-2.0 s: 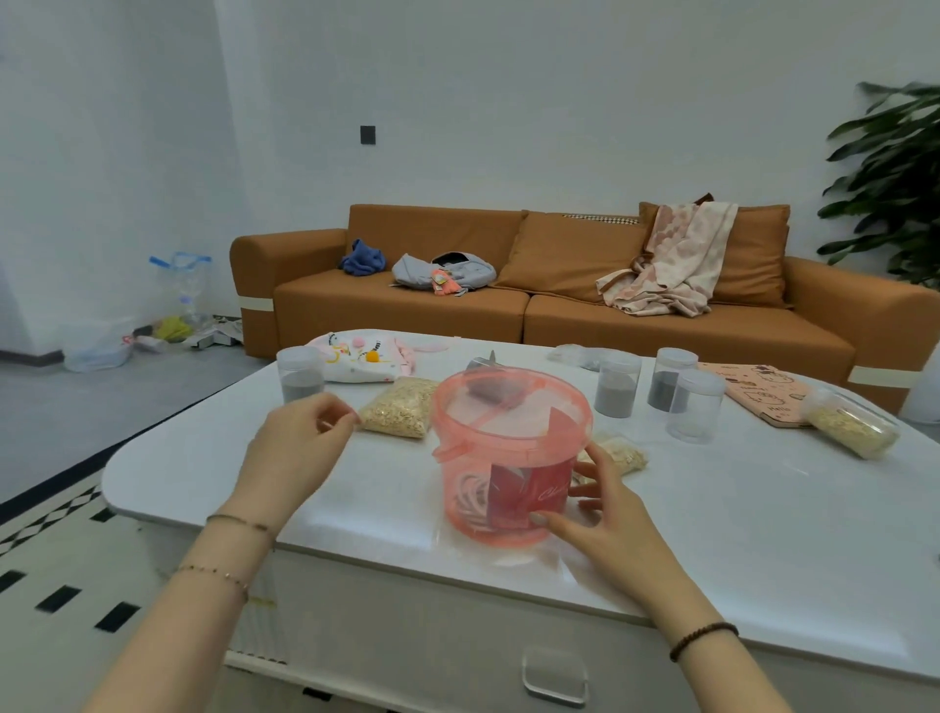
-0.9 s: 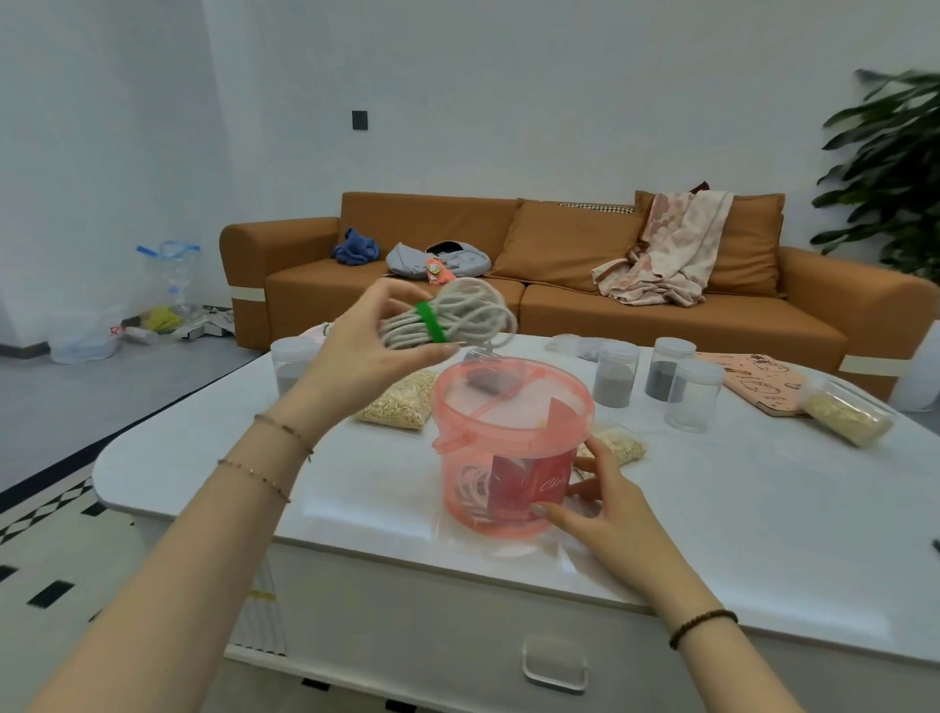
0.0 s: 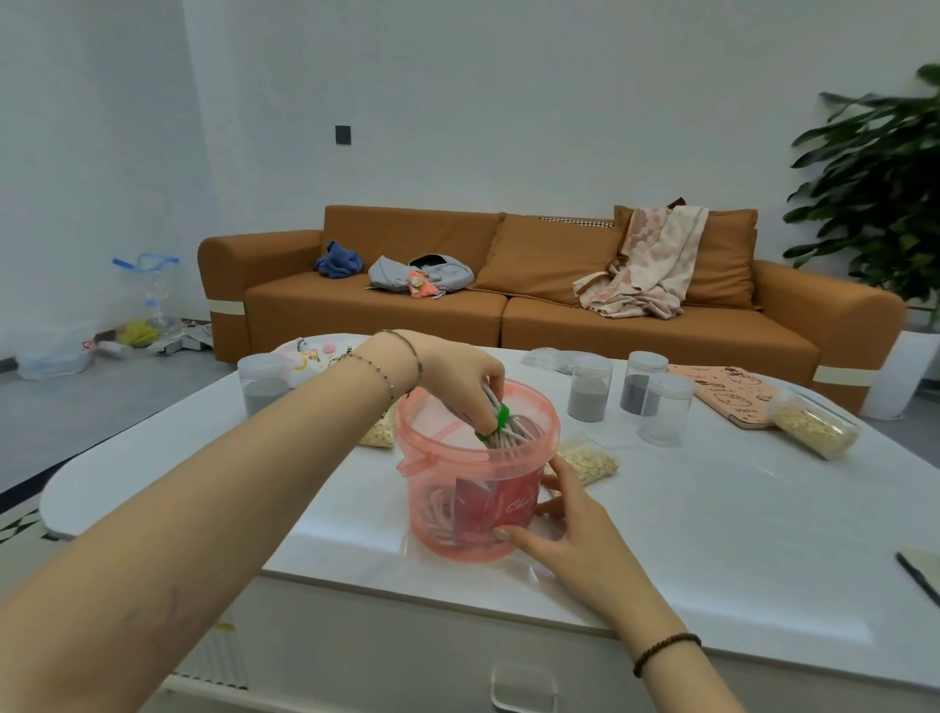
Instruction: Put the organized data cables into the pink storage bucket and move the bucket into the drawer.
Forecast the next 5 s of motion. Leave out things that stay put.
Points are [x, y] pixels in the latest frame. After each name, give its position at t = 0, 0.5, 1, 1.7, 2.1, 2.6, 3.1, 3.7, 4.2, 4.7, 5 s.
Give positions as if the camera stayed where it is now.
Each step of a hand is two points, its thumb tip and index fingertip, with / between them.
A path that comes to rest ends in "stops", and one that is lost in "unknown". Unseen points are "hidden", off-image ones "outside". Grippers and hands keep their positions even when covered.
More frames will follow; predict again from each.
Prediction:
coiled white cable with green tie: [501, 420] [473, 430] [450, 436] [480, 440] [462, 482] [461, 478] [454, 481] [517, 478] [541, 491] stops
pink plastic bucket: [474, 472] [474, 472] [474, 472] [474, 472] [474, 472] [474, 472] [476, 469] [518, 470] [554, 477] stops
left hand: [493, 427]/[498, 404] [494, 424]/[482, 423] [484, 445]/[505, 438] [451, 422]/[513, 429] [481, 454]/[497, 457] [507, 442]/[520, 437] [427, 396]/[416, 384] [470, 429]/[454, 402] [563, 526]/[486, 464] [540, 526]/[484, 460] [496, 551]/[492, 505]
right hand: [495, 531]/[532, 442] [494, 530]/[529, 442] [492, 529]/[528, 444] [494, 527]/[530, 444] [494, 530]/[530, 445] [499, 524]/[536, 443] [492, 528]/[535, 453] [536, 507]/[575, 468] [563, 517]/[594, 488] [583, 570]/[577, 554] outside

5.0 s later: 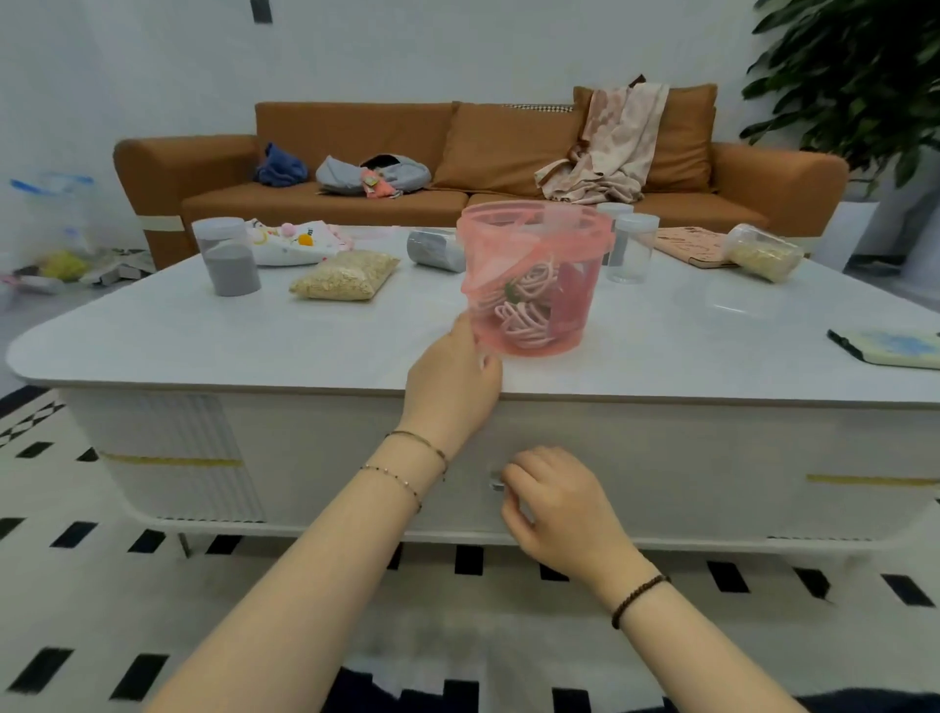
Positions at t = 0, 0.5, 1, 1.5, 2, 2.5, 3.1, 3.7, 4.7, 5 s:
coiled white cable with green tie: [520, 287] [520, 287] [520, 287] [520, 287] [520, 287] [520, 287] [568, 249] [758, 391] [755, 498] [749, 509]
pink plastic bucket: [533, 278] [533, 278] [533, 278] [533, 278] [533, 278] [533, 278] [576, 234] [745, 386] [702, 465] [695, 475]
white drawer with metal handle: [508, 473] [518, 491] [523, 522] [533, 613] [544, 673] [548, 645] stops
left hand: [484, 350]/[477, 317] [473, 429]/[490, 411] [496, 410]/[482, 433] [528, 484]/[485, 524] [534, 512]/[475, 562] [514, 286]/[497, 268] [565, 224]/[545, 183] [756, 272]/[700, 257] [681, 475]/[688, 396] [689, 484]/[679, 403]
right hand: [513, 486]/[516, 491] [497, 481]/[527, 515] [544, 458]/[550, 441] [545, 506]/[629, 531] [574, 562]/[636, 569] [567, 273]/[567, 237] [615, 235]/[655, 196] [913, 401]/[930, 333] [866, 591]/[870, 426] [878, 584]/[872, 431]

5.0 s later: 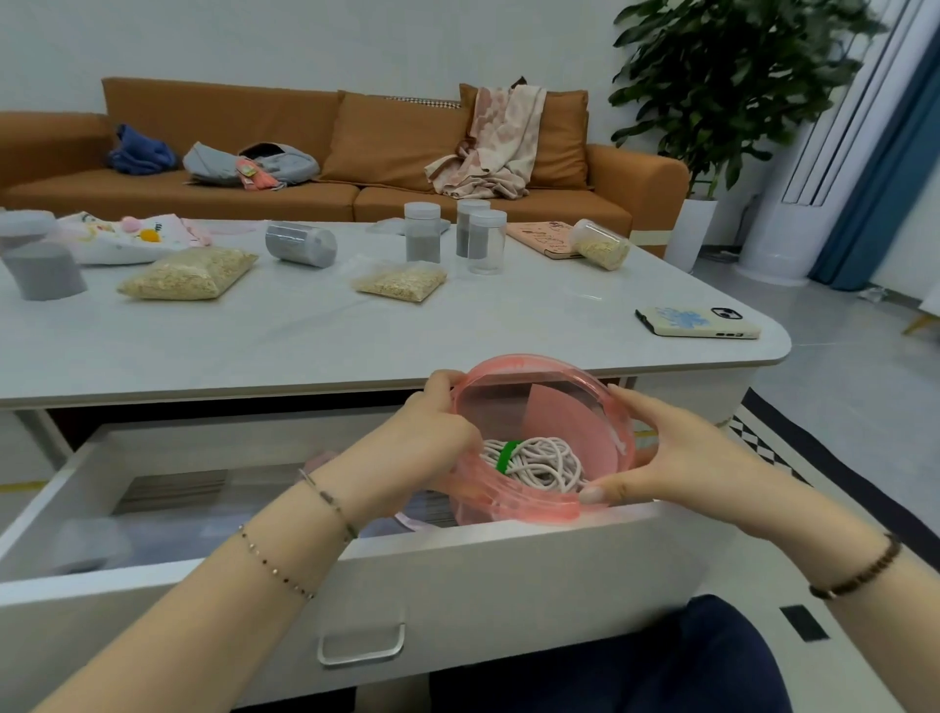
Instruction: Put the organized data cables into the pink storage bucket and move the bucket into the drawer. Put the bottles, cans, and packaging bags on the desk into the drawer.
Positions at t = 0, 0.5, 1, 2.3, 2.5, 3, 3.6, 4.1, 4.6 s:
coiled white cable with green tie: [526, 462] [512, 475] [515, 491] [556, 451] stops
pink plastic bucket: [540, 442] [530, 458] [531, 471] [580, 445] stops
small jar of gray powder: [423, 234] [423, 234] [423, 234] [423, 234] [423, 234] [423, 234] [430, 231] [441, 234] [422, 209]
empty clear jar: [486, 241] [486, 241] [486, 241] [486, 241] [486, 241] [486, 241] [468, 236] [470, 236] [476, 220]
left hand: [479, 447]/[483, 379] [471, 469]/[471, 402] [465, 488]/[471, 423] [420, 313]/[437, 312] [401, 320]/[391, 293] [429, 248]/[416, 242] [437, 234]/[402, 216] [445, 252]/[431, 238] [439, 216]/[416, 194]
right hand: [584, 504]/[588, 387] [576, 527]/[576, 394] [573, 518]/[573, 419] [489, 329]/[492, 321] [440, 327]/[446, 285] [463, 259]/[517, 242] [446, 242]/[476, 238] [444, 245]/[470, 237] [450, 223]/[480, 211]

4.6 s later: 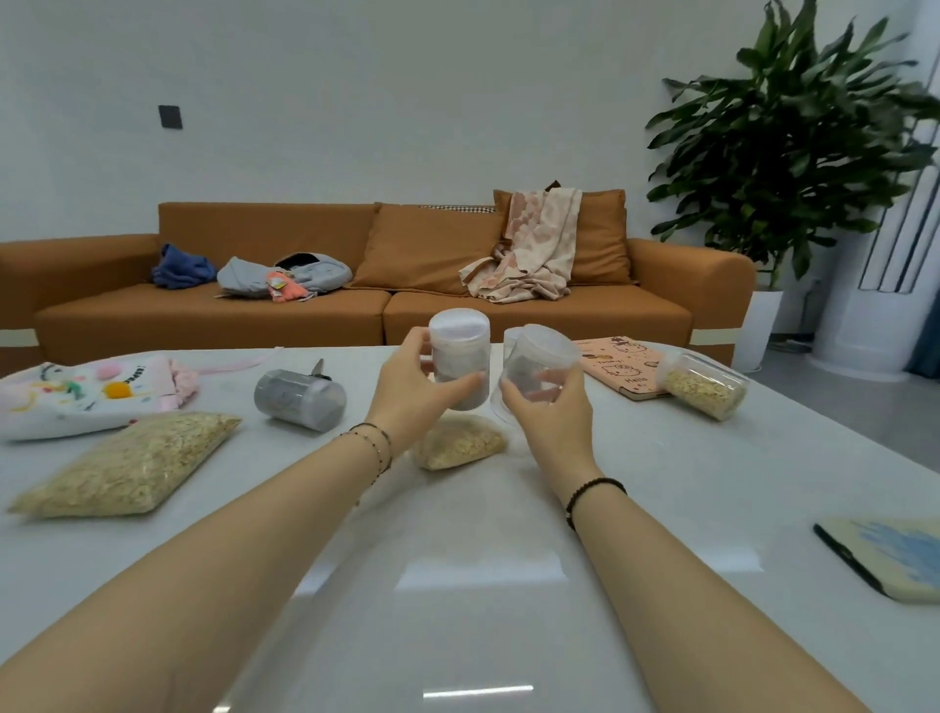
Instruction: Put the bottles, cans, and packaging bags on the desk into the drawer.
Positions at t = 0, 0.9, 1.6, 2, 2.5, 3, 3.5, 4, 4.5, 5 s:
small jar of gray powder: [460, 357] outside outside outside outside outside stops
empty clear jar: [536, 370] outside outside outside outside outside stops
small jar of dark granules: [523, 362] [523, 362] [523, 362] [523, 362] [523, 362] [523, 362] [523, 362] [523, 362] [524, 359] [560, 374]
clear jar of oats: [702, 384] [702, 384] [702, 384] [702, 384] [702, 384] [702, 384] [702, 384] [702, 384] [686, 377] [662, 368]
left hand: [484, 372]/[452, 340] outside outside outside outside outside [602, 579]/[587, 528] [587, 415]/[550, 354] [548, 368]/[490, 334] [584, 383]/[542, 358]
right hand: [500, 380]/[541, 359] outside outside outside outside outside [650, 498]/[642, 468] [649, 418]/[690, 376] [672, 390]/[709, 351] [638, 386]/[675, 346]

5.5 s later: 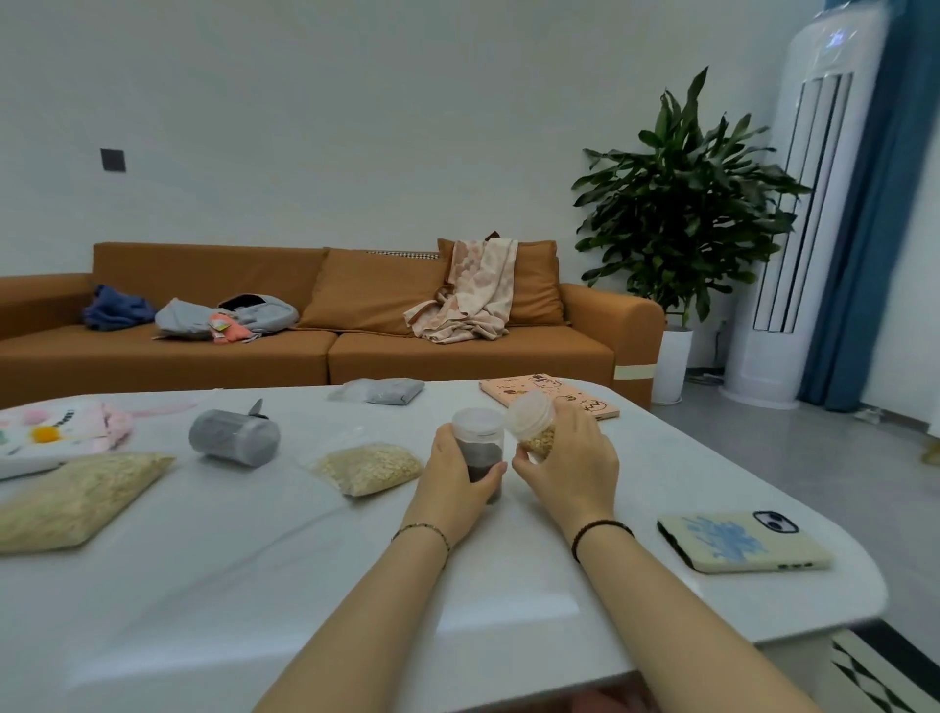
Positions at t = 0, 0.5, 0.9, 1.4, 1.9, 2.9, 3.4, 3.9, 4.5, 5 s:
small jar of dark granules: [479, 450] [403, 516] [288, 641] outside outside outside outside outside stops
clear jar of oats: [538, 426] [473, 505] [355, 692] outside outside outside outside outside stops
left hand: [503, 462]/[464, 426] [437, 530]/[391, 492] [338, 655]/[284, 578] outside outside outside outside [48, 690]/[60, 673] outside outside
right hand: [515, 453]/[551, 410] [459, 542]/[494, 471] [342, 700]/[352, 540] outside outside outside outside [182, 692]/[206, 638] [179, 494]/[219, 448] [208, 456]/[267, 406]

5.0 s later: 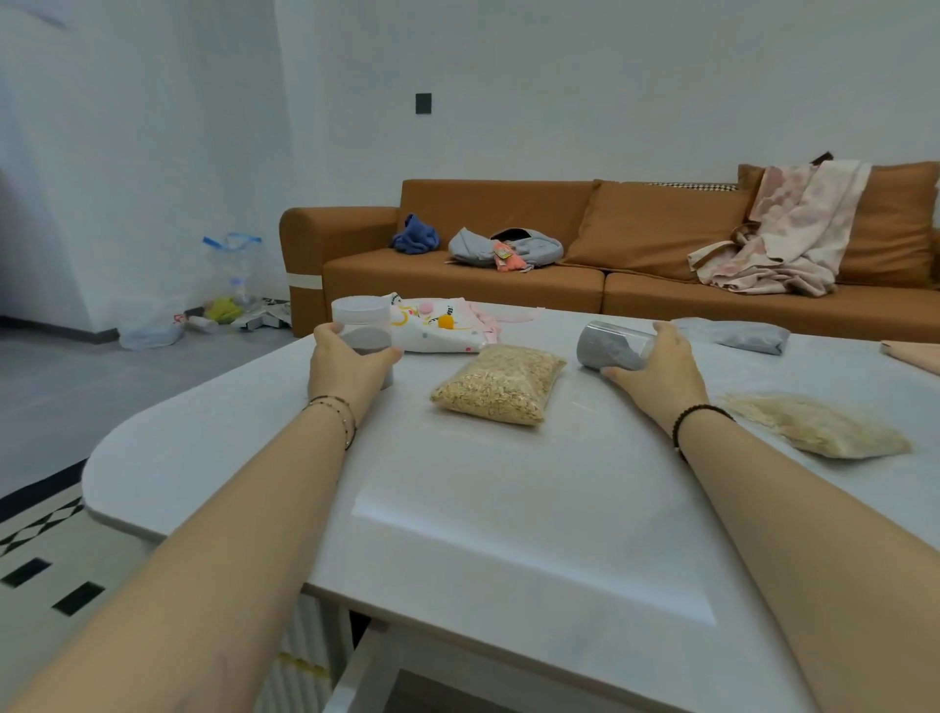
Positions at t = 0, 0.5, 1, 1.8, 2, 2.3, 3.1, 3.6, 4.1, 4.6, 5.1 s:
wide jar of light gray powder: [363, 340] [371, 349] [425, 417] outside hidden hidden outside outside outside outside outside
wide clear jar of gray powder: [617, 348] [639, 356] [742, 469] outside hidden hidden hidden outside hidden outside hidden
left hand: [397, 343]/[339, 323] [407, 352]/[353, 333] [475, 432]/[418, 388] unknown
right hand: [600, 369]/[655, 327] [608, 362]/[657, 334] [701, 413]/[794, 367] outside unknown

